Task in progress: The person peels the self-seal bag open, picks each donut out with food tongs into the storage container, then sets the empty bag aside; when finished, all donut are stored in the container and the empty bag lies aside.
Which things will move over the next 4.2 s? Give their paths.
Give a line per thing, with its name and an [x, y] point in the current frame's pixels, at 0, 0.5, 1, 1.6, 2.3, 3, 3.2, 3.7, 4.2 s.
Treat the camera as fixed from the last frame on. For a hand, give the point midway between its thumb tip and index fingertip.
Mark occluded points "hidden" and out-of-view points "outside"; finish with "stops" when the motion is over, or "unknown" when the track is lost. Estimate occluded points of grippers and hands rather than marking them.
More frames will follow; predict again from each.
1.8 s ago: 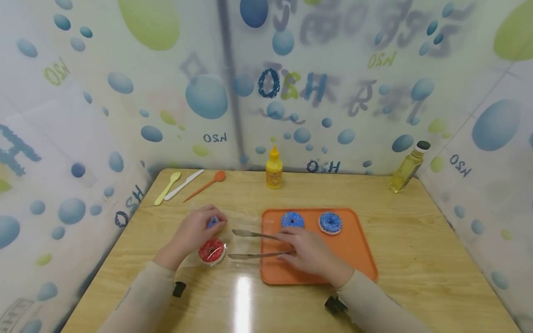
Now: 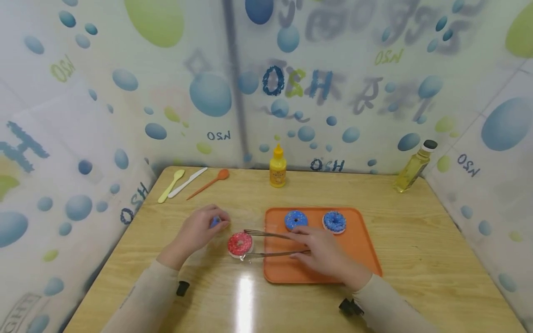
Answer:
metal food tongs: [277, 244] [302, 243] [333, 244] [363, 248] [388, 254] [393, 254] [378, 256] [337, 249] [306, 242]
red sprinkled donut: [240, 244] [264, 241] [291, 239] [319, 242] [343, 250] stops
right hand: [281, 247] [307, 247] [336, 249] [367, 252] [394, 258] [396, 258] [382, 259] [339, 253] [311, 247]

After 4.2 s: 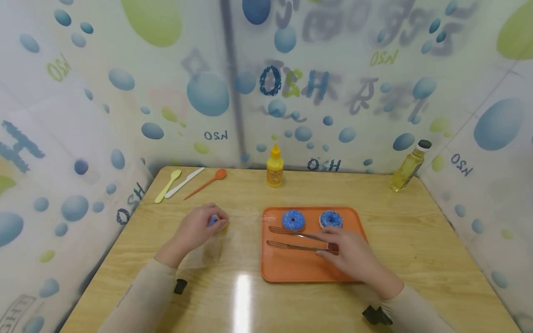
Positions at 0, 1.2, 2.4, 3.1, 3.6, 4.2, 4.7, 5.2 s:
metal food tongs: [303, 241] [257, 230] [251, 226] [268, 234] [290, 238] [317, 249] [333, 256] [336, 261]
blue sprinkled donut: [213, 220] [213, 220] [213, 220] [230, 229] [250, 231] [275, 240] [289, 249] [292, 256]
right hand: [308, 246] [262, 233] [254, 228] [271, 238] [293, 242] [320, 253] [337, 261] [340, 264]

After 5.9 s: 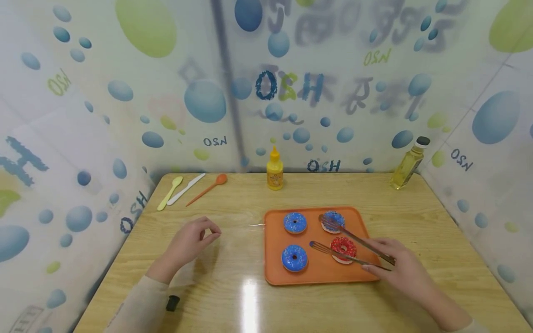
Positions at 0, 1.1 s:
metal food tongs: [354, 248] [398, 224]
clear self-seal bag: [222, 247] [212, 252]
right hand: [357, 254] [404, 233]

